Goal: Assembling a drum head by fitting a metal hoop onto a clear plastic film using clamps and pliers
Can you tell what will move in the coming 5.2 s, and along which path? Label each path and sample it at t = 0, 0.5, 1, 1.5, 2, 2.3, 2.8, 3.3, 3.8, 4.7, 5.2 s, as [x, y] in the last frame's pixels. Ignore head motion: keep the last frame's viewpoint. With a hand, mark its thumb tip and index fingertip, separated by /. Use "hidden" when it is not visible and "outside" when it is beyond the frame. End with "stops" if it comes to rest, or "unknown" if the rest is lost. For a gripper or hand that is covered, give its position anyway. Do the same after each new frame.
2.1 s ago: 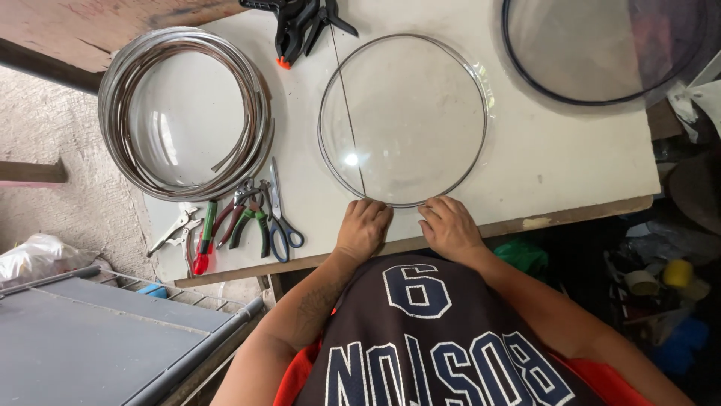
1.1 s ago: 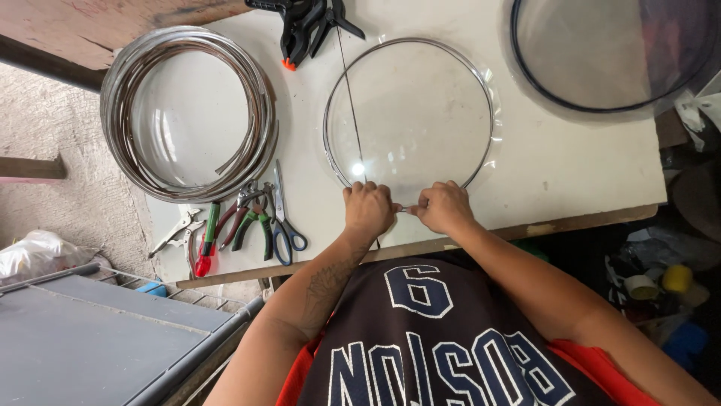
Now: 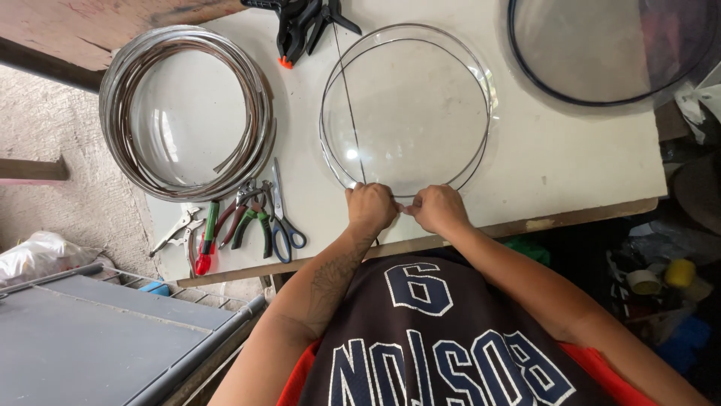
metal hoop with clear plastic film: [406, 116] [405, 114] [404, 112] [404, 116] [401, 124] [404, 127] [403, 130] [401, 139] [398, 136] [402, 132] [397, 134]
left hand: [392, 204]/[388, 204] [391, 204]/[386, 204] [387, 202]/[384, 202] [392, 209]/[371, 197] [389, 230]/[388, 195] [401, 216]/[395, 215] [396, 221]/[398, 211] [399, 220]/[398, 218] [371, 229]/[368, 216] [349, 191]/[345, 194] [390, 229]/[387, 219]
right hand: [408, 210]/[417, 209] [410, 208]/[417, 209] [409, 205]/[414, 207] [409, 208]/[426, 206] [418, 232]/[422, 208] [412, 221]/[413, 207] [410, 223]/[410, 208] [406, 229]/[411, 216] [426, 230]/[433, 213] [447, 186]/[449, 188] [431, 197]/[433, 193]

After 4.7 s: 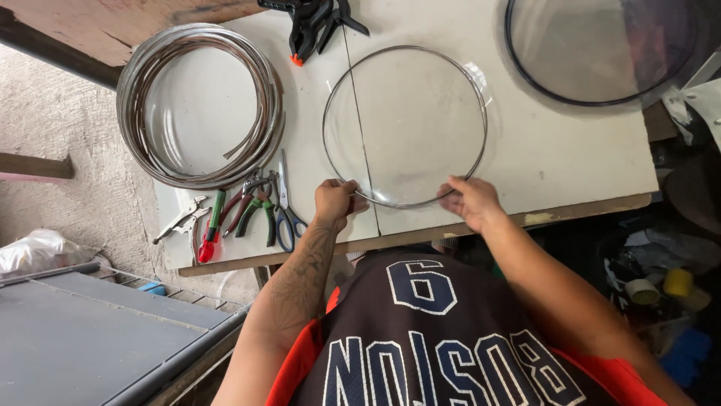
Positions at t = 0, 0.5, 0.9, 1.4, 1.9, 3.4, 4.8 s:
left hand: [353, 182]/[349, 186] [392, 219]/[389, 211] [388, 205]/[388, 211] [393, 201]/[394, 212] [402, 205]/[402, 218] [403, 218]/[402, 223] [392, 194]/[403, 212]
right hand: [448, 178]/[450, 182] [432, 191]/[434, 187] [427, 196]/[429, 190] [408, 206]/[408, 212] [414, 202]/[411, 213] stops

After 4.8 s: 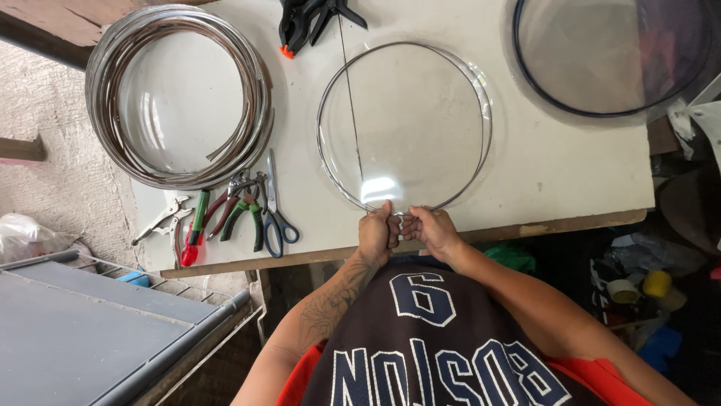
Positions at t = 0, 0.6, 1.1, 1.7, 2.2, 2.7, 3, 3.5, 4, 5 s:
left hand: [387, 201]/[398, 220] [402, 225]/[389, 230] [396, 220]/[402, 193] [393, 218]/[398, 202] [394, 220]/[399, 202] [393, 220]/[396, 206] [395, 224]/[386, 218] [405, 213]/[402, 228] [397, 209]/[398, 224] [398, 228]/[404, 199]

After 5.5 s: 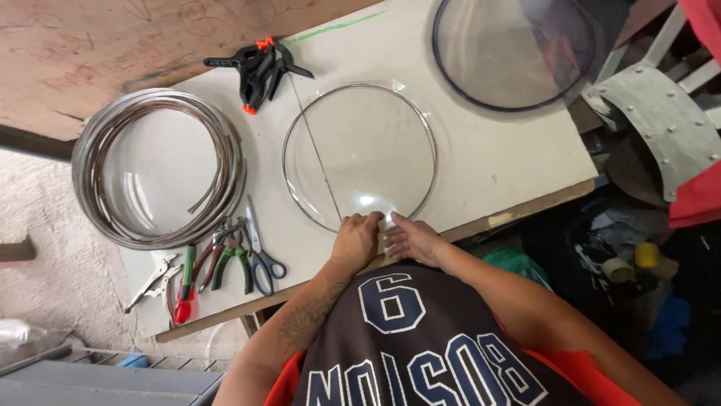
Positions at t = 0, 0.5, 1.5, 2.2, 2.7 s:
left hand: [375, 233]/[381, 219] [310, 237]/[303, 231] [332, 257]/[326, 250] [366, 249]/[362, 236] [366, 255]/[363, 237]
right hand: [391, 213]/[386, 235] [443, 207]/[438, 225] [422, 215]/[427, 211] [394, 255]/[379, 232] [394, 254]/[381, 232]

